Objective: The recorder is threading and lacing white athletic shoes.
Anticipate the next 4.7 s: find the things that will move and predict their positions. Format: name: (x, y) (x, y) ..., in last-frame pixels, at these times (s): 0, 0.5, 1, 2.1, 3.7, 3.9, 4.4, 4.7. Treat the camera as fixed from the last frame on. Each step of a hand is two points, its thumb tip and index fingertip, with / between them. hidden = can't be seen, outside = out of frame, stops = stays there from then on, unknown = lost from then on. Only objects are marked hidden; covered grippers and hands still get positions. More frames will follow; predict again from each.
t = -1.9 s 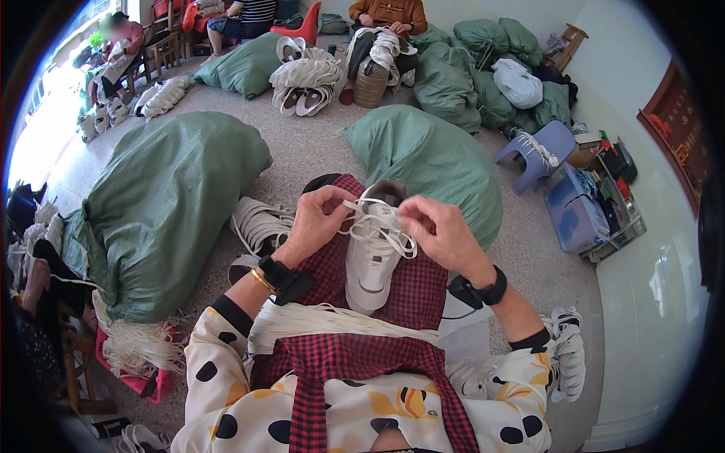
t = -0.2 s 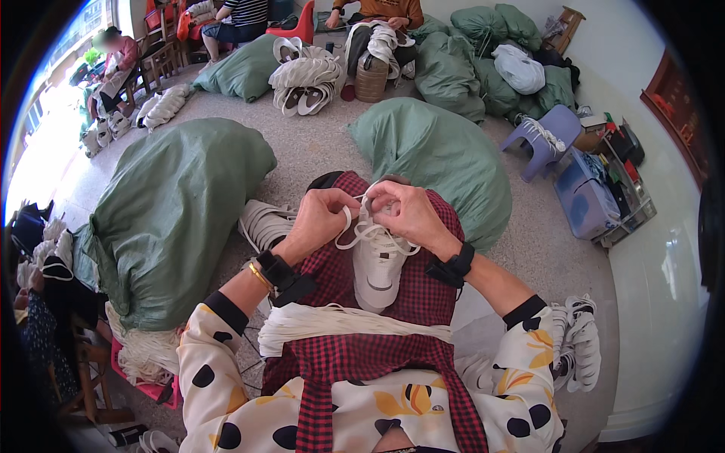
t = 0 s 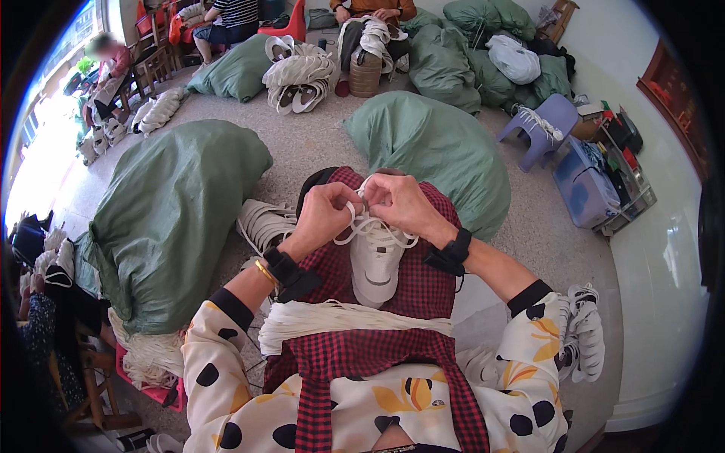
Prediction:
laced white shoe uppers (nested): (376, 251) (376, 246) (431, 219) (271, 165) (378, 242) (375, 243) (395, 244) (419, 236)
left hand: (357, 205)/(354, 205) (336, 211)/(341, 198) (358, 179)/(357, 173) (255, 157)/(263, 138) (360, 192)/(360, 204) (356, 181)/(362, 204) (383, 195)/(377, 207) (358, 200)/(352, 209)
right hand: (375, 208)/(370, 196) (404, 201)/(405, 189) (459, 166)/(441, 184) (382, 192)/(390, 189) (411, 225)/(420, 216) (406, 230)/(409, 216) (426, 248)/(417, 227) (450, 243)/(443, 194)

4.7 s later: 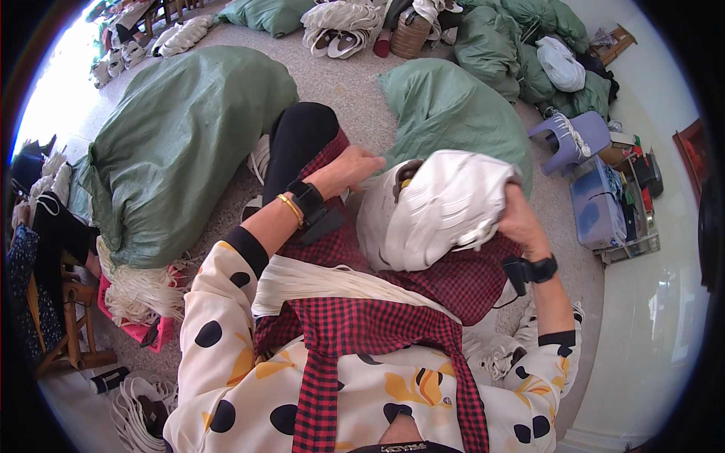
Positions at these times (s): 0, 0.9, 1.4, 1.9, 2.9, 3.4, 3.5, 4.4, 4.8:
laced white shoe uppers (nested): (447, 210) (521, 221) (503, 219) (399, 206) hidden hidden hidden hidden hidden
unlaced white shoe uppers (nested): hidden (350, 159) (396, 211) (310, 131) (397, 186) (401, 198) (398, 198) (406, 205) (417, 203)
left hand: (393, 157)/(381, 165) (335, 109)/(346, 117) (389, 167)/(395, 166) (258, 102)/(278, 94) (390, 123)/(385, 122) (411, 143)/(402, 145) (405, 143)/(397, 143) (391, 174)/(378, 163) (347, 248)/(341, 243)
right hand: (478, 225)/(480, 175) (552, 236)/(559, 207) (527, 228)/(537, 196) (414, 201)/(411, 183) (430, 229)/(434, 180) (448, 192)/(456, 166) (433, 188)/(443, 168) (426, 191)/(436, 162) (392, 262)/(393, 257)

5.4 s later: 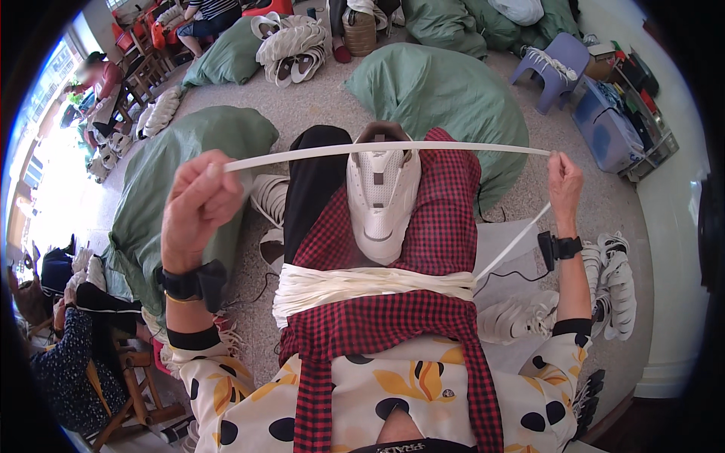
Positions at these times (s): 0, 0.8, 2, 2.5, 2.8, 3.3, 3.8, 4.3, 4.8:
flat white shoelace: (391, 145) (373, 224) (394, 209) (410, 216) (415, 217) (408, 218) (391, 209) (388, 209) (379, 203)
left hand: (220, 165)/(235, 192) (369, 226)/(363, 227) (371, 214)/(377, 207) (369, 214)/(373, 206) (368, 215)/(375, 207) (368, 218)/(373, 210) (369, 217)/(370, 212) (371, 216)/(371, 209) (372, 212)/(371, 205)
right hand: (555, 152)/(554, 168) (378, 221)/(372, 224) (407, 211)/(403, 206) (415, 208)/(413, 201) (424, 218)/(424, 210) (413, 218)/(419, 214) (397, 211)/(402, 204) (395, 210)/(401, 206) (385, 209)/(389, 201)

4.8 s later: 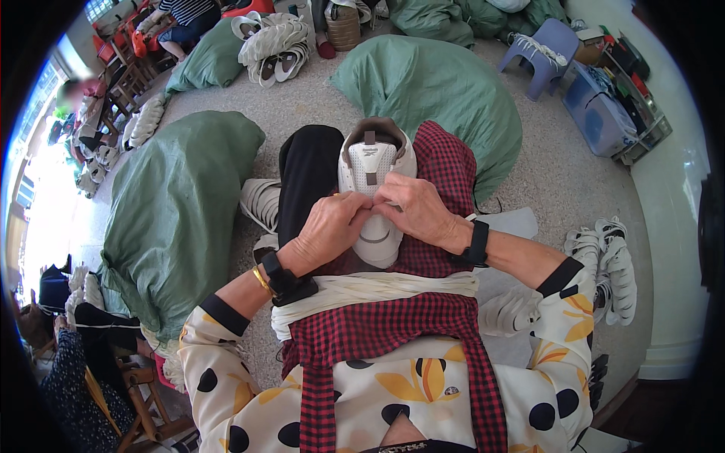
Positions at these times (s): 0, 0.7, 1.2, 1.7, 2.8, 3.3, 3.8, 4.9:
flat white shoelace: (373, 205) (370, 207) (304, 208) (358, 194) (427, 193) (439, 214) (451, 121) (394, 204)
left hand: (366, 214)/(365, 207) (355, 212)/(353, 207) (91, 223)/(89, 225) (122, 228)/(120, 230) (367, 192)/(367, 137) (356, 194)/(356, 137) (348, 187)/(347, 132) (373, 176)/(355, 149)
right hand: (380, 211)/(384, 202) (382, 211)/(378, 201) (396, 222)/(394, 206) (533, 192)/(530, 198) (530, 180)/(539, 188) (533, 239)/(530, 244) (605, 76)/(598, 75) (411, 189)/(418, 171)

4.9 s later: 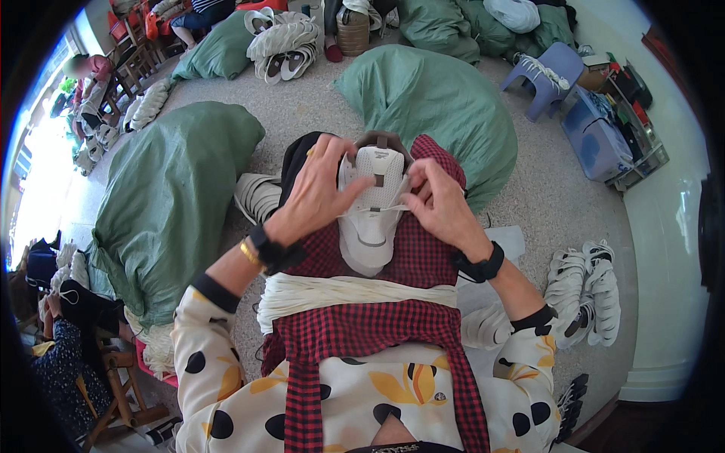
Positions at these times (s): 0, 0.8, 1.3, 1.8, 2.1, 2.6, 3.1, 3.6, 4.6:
flat white shoelace: (385, 208) (379, 208) (375, 205) (376, 213) (374, 211) (372, 208) (368, 207) (387, 200) (373, 203)
left hand: (367, 180)/(352, 151) (342, 201)/(345, 186) (344, 169)/(346, 143) (371, 175)/(358, 158) (367, 172)/(358, 150) (318, 204)/(325, 185) (293, 208)/(299, 202) (125, 209)/(131, 204) (245, 206)/(247, 183)
right hand: (403, 195)/(411, 178) (416, 203)/(426, 206) (426, 185)/(424, 163) (392, 173)/(397, 162) (397, 170)/(401, 159) (422, 204)/(417, 187) (420, 211)/(419, 206) (570, 214)/(568, 212) (516, 221)/(517, 220)

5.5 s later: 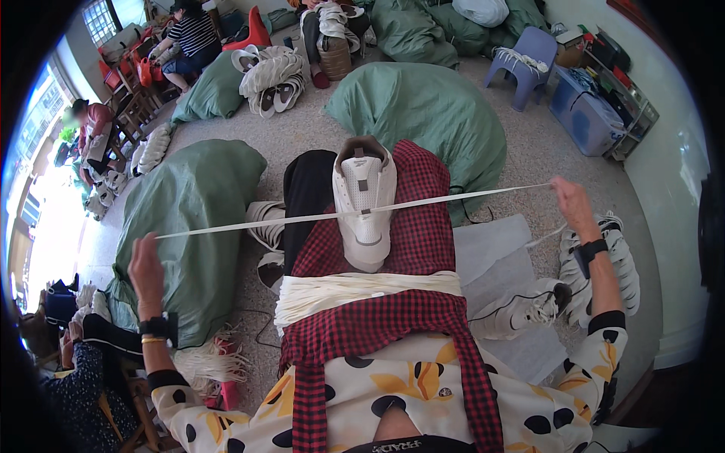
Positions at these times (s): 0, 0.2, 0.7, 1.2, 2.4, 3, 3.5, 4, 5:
left hand: (148, 245)/(152, 235) (118, 259)/(119, 250) (82, 285)/(76, 275) (318, 193)/(320, 187) (346, 219)/(343, 211) (343, 219)/(354, 196) (336, 217)/(342, 213) (350, 206)/(343, 204) (364, 172)/(368, 163)
right hand: (551, 188)/(548, 187) (598, 184)/(596, 184) (632, 195)/(631, 188) (401, 198)/(401, 197) (384, 211)/(387, 205) (385, 200)/(380, 195) (394, 214)/(390, 210) (385, 197)/(388, 200) (381, 153)/(377, 164)

